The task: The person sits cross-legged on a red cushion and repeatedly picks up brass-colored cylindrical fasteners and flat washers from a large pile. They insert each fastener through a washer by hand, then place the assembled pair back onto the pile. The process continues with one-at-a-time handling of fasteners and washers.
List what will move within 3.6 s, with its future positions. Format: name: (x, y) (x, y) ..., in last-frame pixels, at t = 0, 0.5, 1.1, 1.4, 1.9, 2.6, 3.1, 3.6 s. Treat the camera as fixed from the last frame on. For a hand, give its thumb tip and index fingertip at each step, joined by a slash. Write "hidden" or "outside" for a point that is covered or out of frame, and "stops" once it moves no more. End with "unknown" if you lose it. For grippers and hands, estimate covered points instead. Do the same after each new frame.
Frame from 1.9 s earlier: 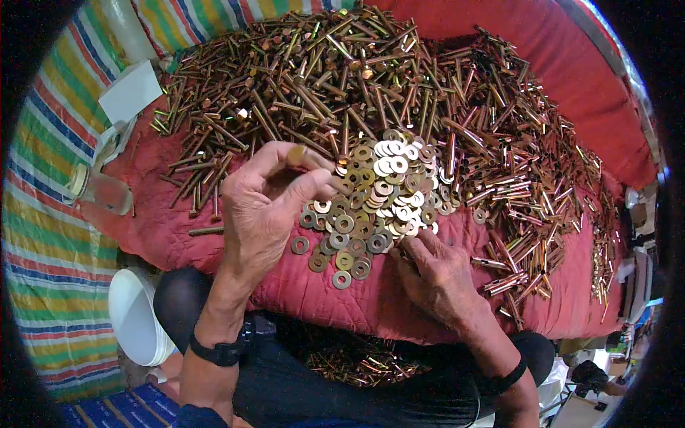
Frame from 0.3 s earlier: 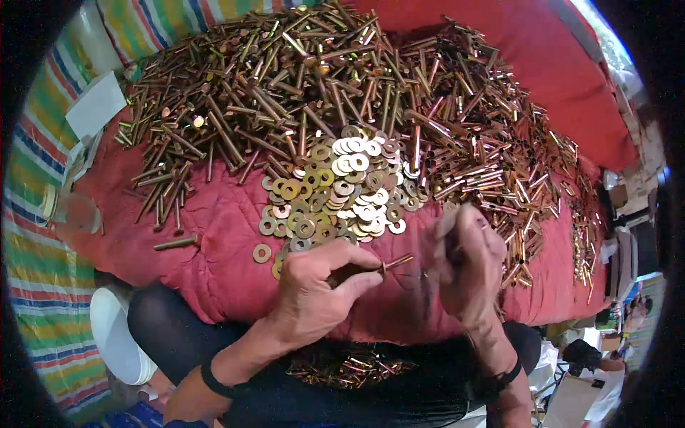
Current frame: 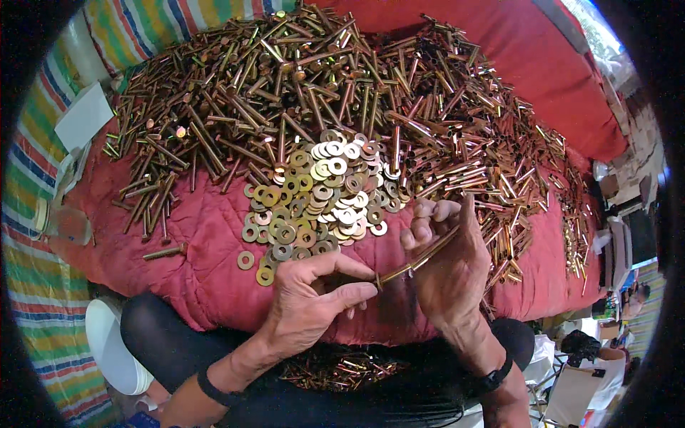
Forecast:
brass hex bolt: (372, 282) (370, 283) (345, 289) (343, 283) (340, 275) (338, 272) (334, 268) (342, 282)
flat brass washer: (378, 281) (376, 281) (351, 287) hidden hidden hidden hidden hidden
brass expansion sleeve: (435, 248) (433, 250) (397, 267) (379, 269) (351, 271) (349, 268) (346, 262) (351, 279)
small brass cone nut: hidden hidden hidden hidden hidden hidden (401, 218) (388, 273)
left hand: (371, 289)/(373, 278) (367, 288)/(369, 277) (337, 268)/(344, 266) (352, 272)/(364, 253) (346, 273)/(356, 265) (350, 269)/(357, 264) (343, 265)/(349, 261) (351, 273)/(354, 288)
right hand: (477, 200)/(444, 215) (481, 204)/(451, 219) (395, 237)/(394, 217) (371, 269)/(376, 237) (431, 203)/(425, 187) (416, 208)/(423, 195) (403, 246)/(400, 235) (394, 286)/(388, 265)

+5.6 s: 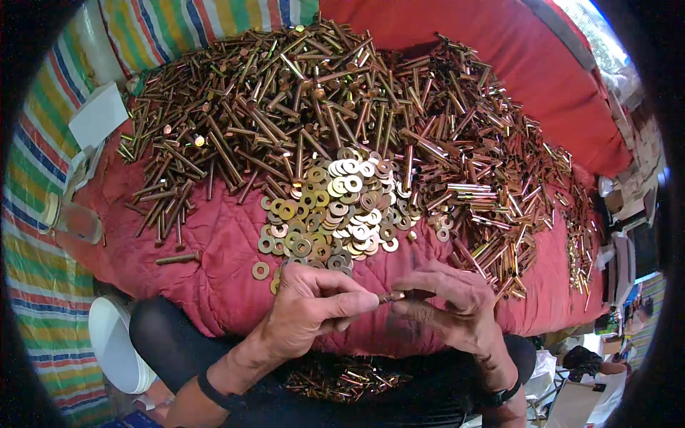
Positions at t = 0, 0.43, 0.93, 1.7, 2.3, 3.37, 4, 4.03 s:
brass hex bolt: hidden hidden hidden (287, 188) (327, 252) (353, 277) (394, 296) (393, 294)
flat brass washer: hidden hidden hidden hidden hidden (390, 260) (401, 294) (399, 293)
brass expansion sleeve: hidden hidden hidden hidden hidden (414, 258) (445, 262) (444, 260)
left hand: (369, 300)/(369, 305) (374, 313)/(372, 317) (248, 189)/(257, 167) (284, 202)/(277, 193) (318, 245)/(327, 253) (354, 284)/(357, 270) (388, 302)/(391, 294) (387, 301)/(390, 291)
right hand: (396, 312)/(401, 285) (395, 311)/(402, 301) (466, 200)/(464, 175) (412, 233)/(415, 212) (396, 245)/(395, 230) (395, 271)/(394, 262) (488, 216)/(456, 223) (484, 216)/(452, 223)

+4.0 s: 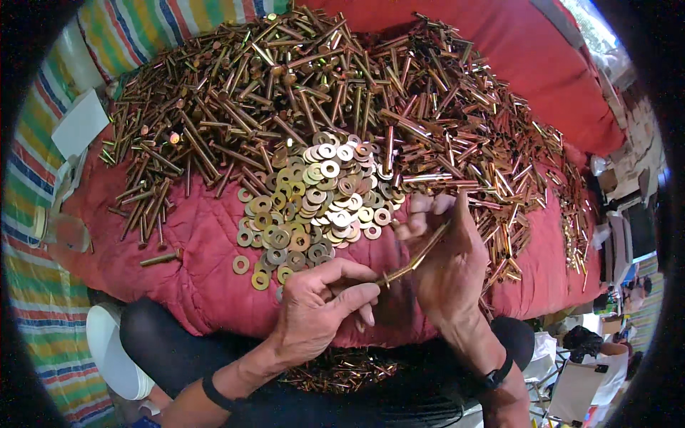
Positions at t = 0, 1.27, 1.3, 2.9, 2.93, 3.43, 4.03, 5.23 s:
brass hex bolt: (379, 282) (352, 267) (354, 269) (337, 262) (340, 261) (347, 266) (341, 264) (351, 297)
flat brass washer: (385, 280) hidden hidden (325, 295) (321, 295) hidden hidden hidden
brass expansion sleeve: (430, 244) (398, 260) (392, 265) (341, 251) (345, 253) (353, 259) (351, 256) (364, 293)
left hand: (373, 289)/(376, 279) (362, 278)/(371, 245) (361, 279)/(372, 243) (335, 280)/(358, 241) (331, 279)/(357, 242) (345, 269)/(358, 255) (343, 267)/(351, 253) (351, 306)/(361, 288)
right hand: (472, 196)/(436, 204) (374, 277)/(379, 249) (374, 280)/(379, 253) (423, 217)/(431, 198) (423, 212)/(431, 194) (419, 212)/(430, 211) (414, 211)/(413, 189) (394, 284)/(390, 278)

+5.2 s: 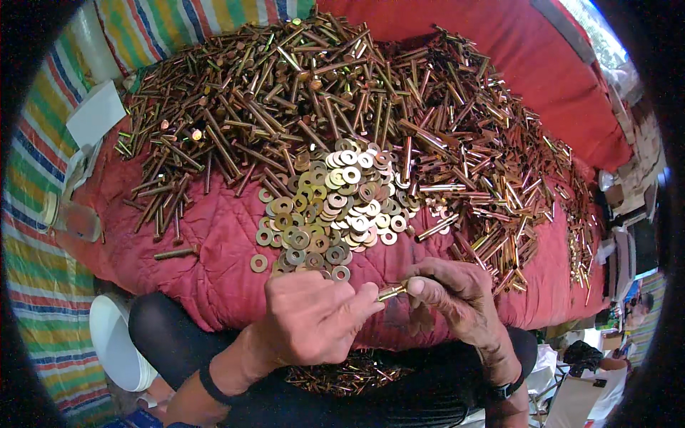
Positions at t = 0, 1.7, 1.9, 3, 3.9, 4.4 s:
small brass cone nut: (406, 287) (401, 289) (399, 301) hidden hidden hidden
brass hex bolt: (175, 254) (175, 254) (175, 254) hidden (341, 264) (337, 283)
brass expansion sleeve: hidden hidden hidden hidden (415, 228) (430, 222)
left hand: (366, 308)/(378, 290) (373, 300)/(372, 292) (375, 310)/(376, 302) (189, 249)/(187, 234) (350, 262)/(338, 249) (340, 289)/(329, 279)
right hand: (409, 288)/(404, 283) (400, 302)/(407, 284) (399, 310)/(412, 303) (452, 198)/(447, 174) (405, 237)/(408, 223) (417, 234)/(421, 229)

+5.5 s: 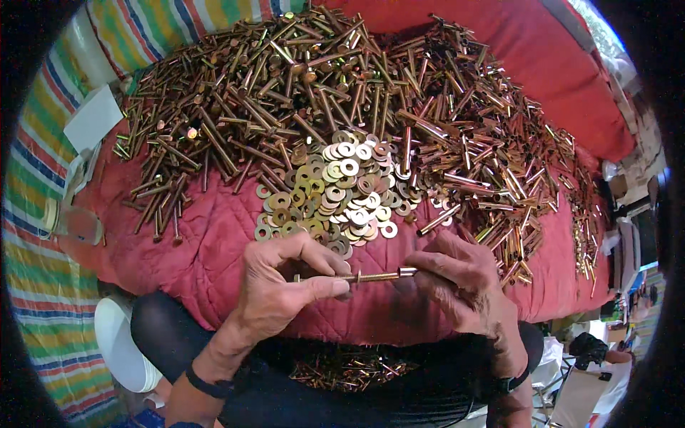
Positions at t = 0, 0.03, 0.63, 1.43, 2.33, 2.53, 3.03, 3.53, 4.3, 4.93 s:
brass hex bolt: (348, 278) (347, 279) (359, 305) (382, 288) (354, 282) (359, 292) hidden hidden hidden (352, 293)
flat brass washer: (359, 277) (358, 277) (352, 308) hidden hidden hidden hidden hidden hidden hidden
brass expansion sleeve: (422, 272) (422, 273) (388, 304) (404, 283) (373, 279) (376, 288) hidden hidden hidden (368, 290)
small brass cone nut: hidden hidden hidden hidden (413, 242) (407, 279) hidden hidden hidden (393, 286)
left hand: (343, 287)/(331, 278) (343, 288)/(330, 278) (359, 283)/(359, 291) (401, 293)/(404, 280) (372, 281)/(378, 287) (366, 286)/(371, 297) (308, 287)/(306, 303) (314, 269)/(298, 291) (352, 301)/(352, 286) (356, 292)/(358, 293)
right hand: (420, 284)/(414, 261) (420, 285)/(413, 260) (392, 320)/(383, 293) (430, 209)/(431, 208) (416, 261)/(413, 244) (405, 294)/(403, 265) (379, 333)/(386, 312) (360, 307)/(353, 253) (381, 253)/(384, 294) (398, 301)/(399, 268)

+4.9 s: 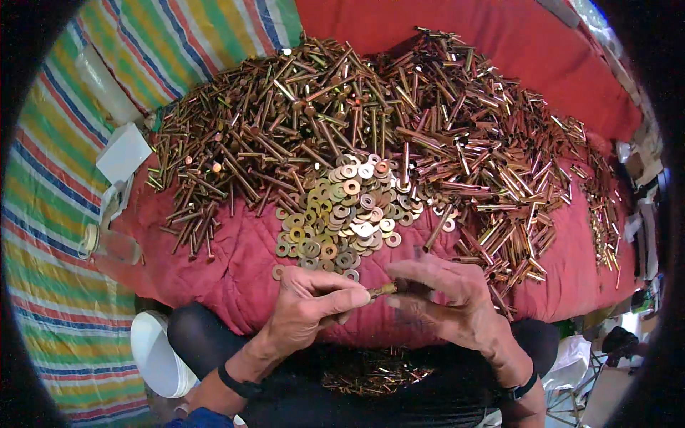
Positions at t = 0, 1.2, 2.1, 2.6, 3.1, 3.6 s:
brass hex bolt: (356, 296) (377, 328) hidden hidden hidden hidden
brass expansion sleeve: (370, 293) (389, 330) hidden hidden hidden hidden
small brass cone nut: (390, 288) (404, 332) hidden hidden hidden hidden
brass hex bolt: hidden hidden hidden hidden (339, 247) (364, 276)
flat brass washer: hidden hidden hidden hidden (400, 241) (400, 261)
brass expansion sleeve: hidden hidden (422, 244) (424, 247) (427, 251) (427, 272)
left hand: (359, 295)/(363, 297) (385, 329)/(389, 331) (267, 201)/(262, 193) (241, 217)/(231, 212) (318, 255)/(332, 246) (360, 285)/(365, 272)
right hand: (395, 302)/(393, 272) (391, 319)/(406, 314) (407, 255)/(411, 233) (421, 243)/(417, 230) (415, 259)/(411, 251) (409, 284)/(418, 278)

